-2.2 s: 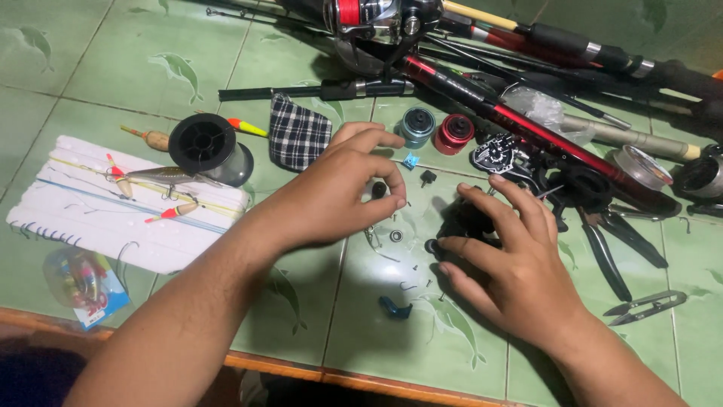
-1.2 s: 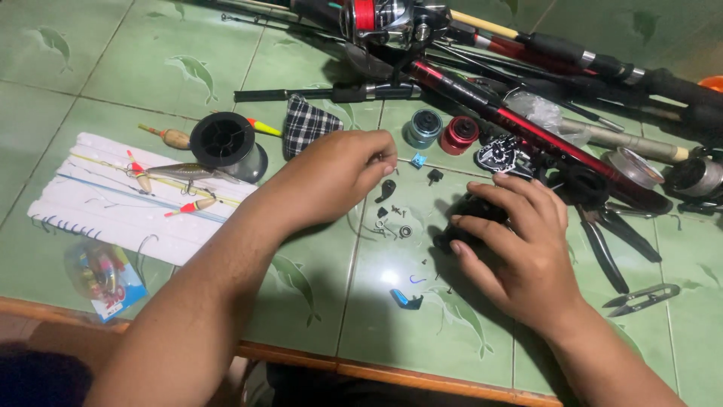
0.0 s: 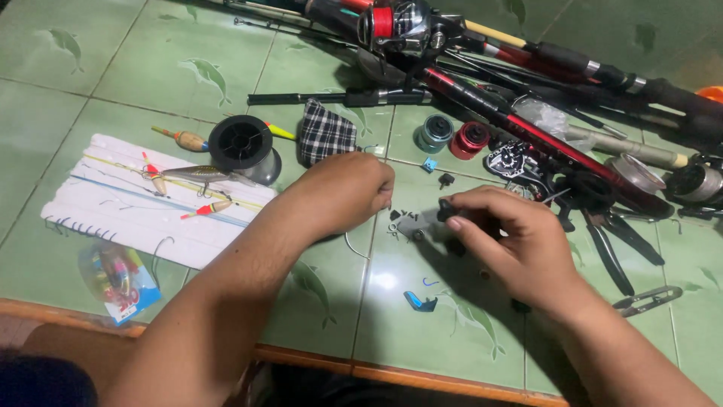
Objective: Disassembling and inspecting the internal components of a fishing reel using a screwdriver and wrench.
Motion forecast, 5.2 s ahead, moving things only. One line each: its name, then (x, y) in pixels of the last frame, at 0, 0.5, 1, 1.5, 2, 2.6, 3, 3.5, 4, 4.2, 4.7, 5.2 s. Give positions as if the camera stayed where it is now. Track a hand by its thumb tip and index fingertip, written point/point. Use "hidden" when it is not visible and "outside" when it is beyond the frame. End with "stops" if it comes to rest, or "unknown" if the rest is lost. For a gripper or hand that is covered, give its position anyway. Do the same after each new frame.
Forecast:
small black plastic bail arm: (446, 209) (471, 210) (459, 202) (455, 181) (460, 188) (481, 212) (480, 211) (480, 213) (480, 217) stops
left hand: (384, 199)/(375, 201) (449, 211)/(457, 201) (454, 193)/(464, 179) (450, 180)/(456, 162) (450, 194)/(461, 171) (468, 221)/(480, 197) (468, 220)/(479, 200) (466, 225)/(479, 205) (467, 238)/(486, 215) (468, 240)/(489, 213) (470, 230)/(483, 206) (470, 229)/(482, 205)
right hand: (453, 227)/(444, 209) (475, 222)/(472, 191) (451, 226)/(449, 212) (412, 243)/(400, 228) (419, 243)/(419, 233) (489, 213)/(499, 201) (485, 214)/(497, 206) (483, 220)/(490, 211) (483, 227)/(496, 215) (484, 225)/(497, 212) (489, 222)/(501, 212) (500, 226)/(506, 210)

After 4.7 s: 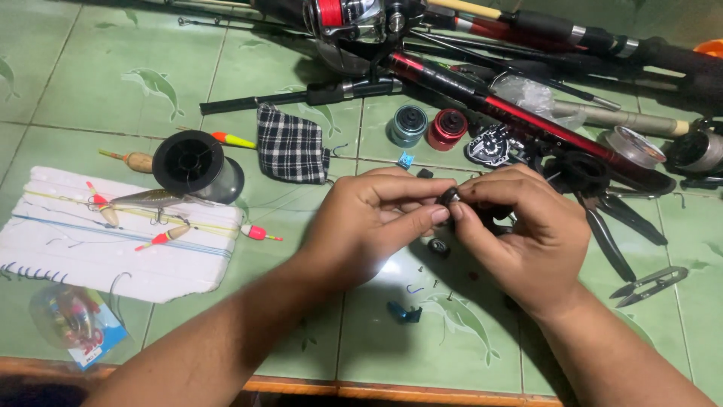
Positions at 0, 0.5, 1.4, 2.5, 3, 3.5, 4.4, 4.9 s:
small black plastic bail arm: (447, 200) (449, 206) (447, 204) (429, 184) (438, 204) (443, 209) (385, 153) (390, 153)
left hand: (435, 220)/(449, 192) (436, 219)/(449, 190) (433, 220)/(450, 198) (424, 202)/(433, 178) (431, 219)/(444, 198) (435, 224)/(447, 205) (380, 148)/(390, 128) (384, 154)/(394, 131)
right hand: (455, 209)/(466, 197) (468, 212)/(472, 194) (457, 215)/(459, 202) (471, 232)/(439, 196) (451, 220)/(460, 198) (454, 224)/(462, 196) (422, 211)/(420, 203) (376, 235)/(375, 222)

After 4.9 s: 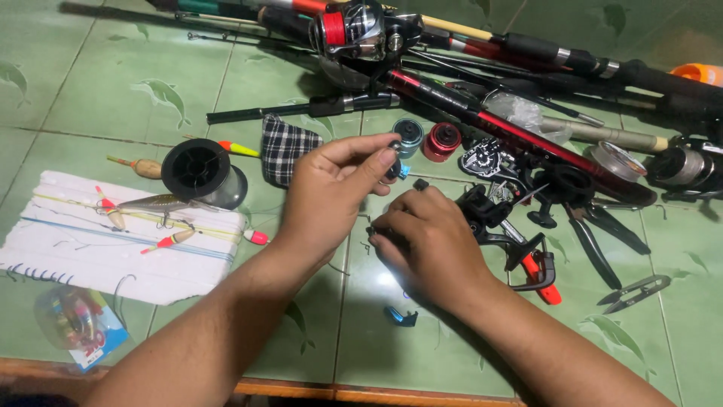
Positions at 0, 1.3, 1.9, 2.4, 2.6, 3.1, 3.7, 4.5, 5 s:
small black plastic bail arm: (393, 162) (436, 193) (436, 195) (433, 195) (431, 201) (432, 214) (433, 213) (434, 212) (440, 211)
left hand: (388, 162)/(397, 141) (425, 195)/(436, 180) (429, 200)/(438, 184) (425, 210)/(430, 184) (425, 210)/(430, 186) (422, 216)/(431, 194) (422, 214)/(430, 191) (425, 217)/(431, 196) (429, 227)/(437, 203)
right hand: (378, 240)/(377, 227) (445, 204)/(442, 192) (447, 200)/(437, 188) (451, 215)/(444, 194) (448, 217)/(447, 194) (446, 217)/(462, 203) (444, 215)/(459, 214) (445, 221)/(456, 203) (445, 229)/(454, 209)

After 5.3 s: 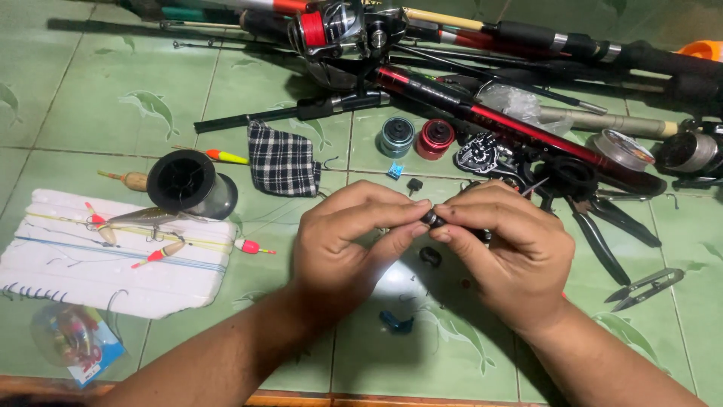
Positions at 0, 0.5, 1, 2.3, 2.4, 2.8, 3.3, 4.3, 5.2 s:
small black plastic bail arm: (430, 218) (432, 224) (433, 226) (435, 248) (437, 244) (431, 239) (427, 247) (358, 154) (391, 195)
left hand: (420, 235)/(426, 212) (423, 239)/(425, 218) (422, 247)/(425, 220) (441, 270)/(440, 235) (437, 264)/(439, 236) (433, 273)/(426, 195) (421, 273)/(430, 240) (362, 174)/(369, 140) (392, 209)/(410, 177)
right hand: (434, 234)/(443, 218) (433, 235)/(436, 224) (449, 245)/(428, 213) (438, 255)/(460, 219) (439, 253)/(448, 215) (442, 259)/(451, 235) (436, 267)/(447, 251) (393, 245)/(381, 225) (421, 230)/(425, 216)

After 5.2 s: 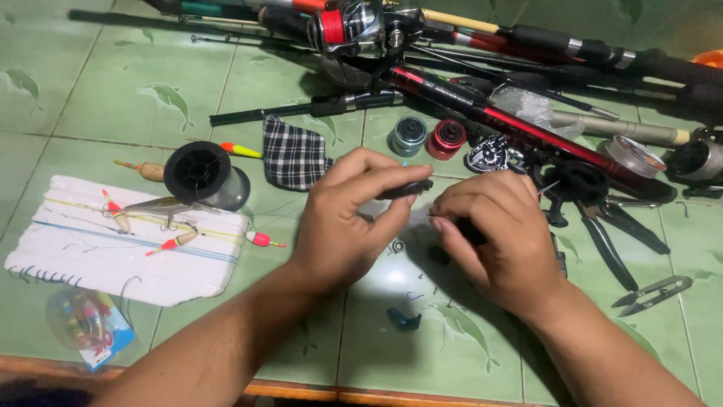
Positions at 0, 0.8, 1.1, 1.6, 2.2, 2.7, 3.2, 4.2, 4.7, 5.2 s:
small black plastic bail arm: (407, 190) (421, 214) (422, 217) (415, 209) (406, 198) (382, 165) (390, 175) (407, 192) (418, 225) (412, 215)
tiny silver screw: (432, 215) (435, 213) (439, 211) (442, 205) (442, 206) hidden hidden hidden (456, 228) (445, 229)
left hand: (406, 204)/(427, 173) (415, 221)/(439, 192) (417, 229)/(440, 194) (419, 227)/(437, 197) (403, 213)/(427, 180) (392, 180)/(405, 152) (399, 189)/(411, 161) (410, 207)/(425, 175) (436, 242)/(439, 217) (430, 236)/(432, 211)
right hand: (434, 227)/(439, 212) (443, 225)/(447, 217) (446, 217)/(449, 215) (453, 221)/(453, 209) (449, 216)/(455, 208) (406, 230)/(407, 223) (486, 232)/(477, 214) (471, 253)/(462, 248) (470, 237)/(465, 228) (454, 237)/(456, 225)

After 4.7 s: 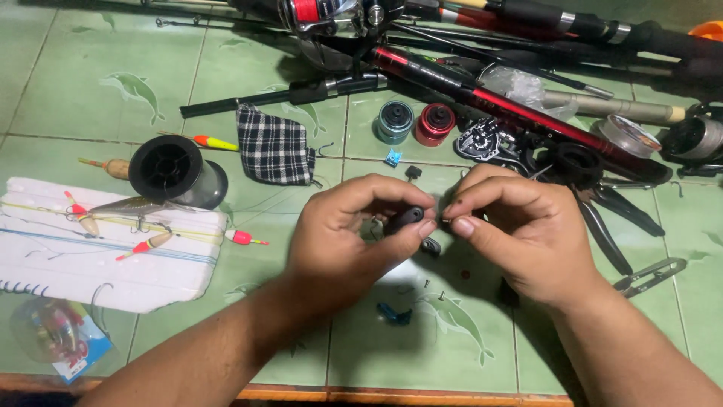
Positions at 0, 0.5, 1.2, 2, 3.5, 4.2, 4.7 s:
small black plastic bail arm: (404, 218) (398, 208) (398, 214) (411, 226) (392, 235) (400, 243) (395, 226)
left hand: (423, 236)/(426, 210) (417, 229)/(420, 203) (417, 232)/(428, 203) (423, 239)/(433, 205) (387, 245)/(413, 229) (393, 258)/(410, 240) (393, 240)/(410, 218)
right hand: (459, 229)/(454, 220) (443, 230)/(444, 217) (445, 235)/(452, 217) (434, 239)/(441, 213) (450, 203)/(452, 183) (442, 206)/(450, 179) (442, 207)/(451, 182)

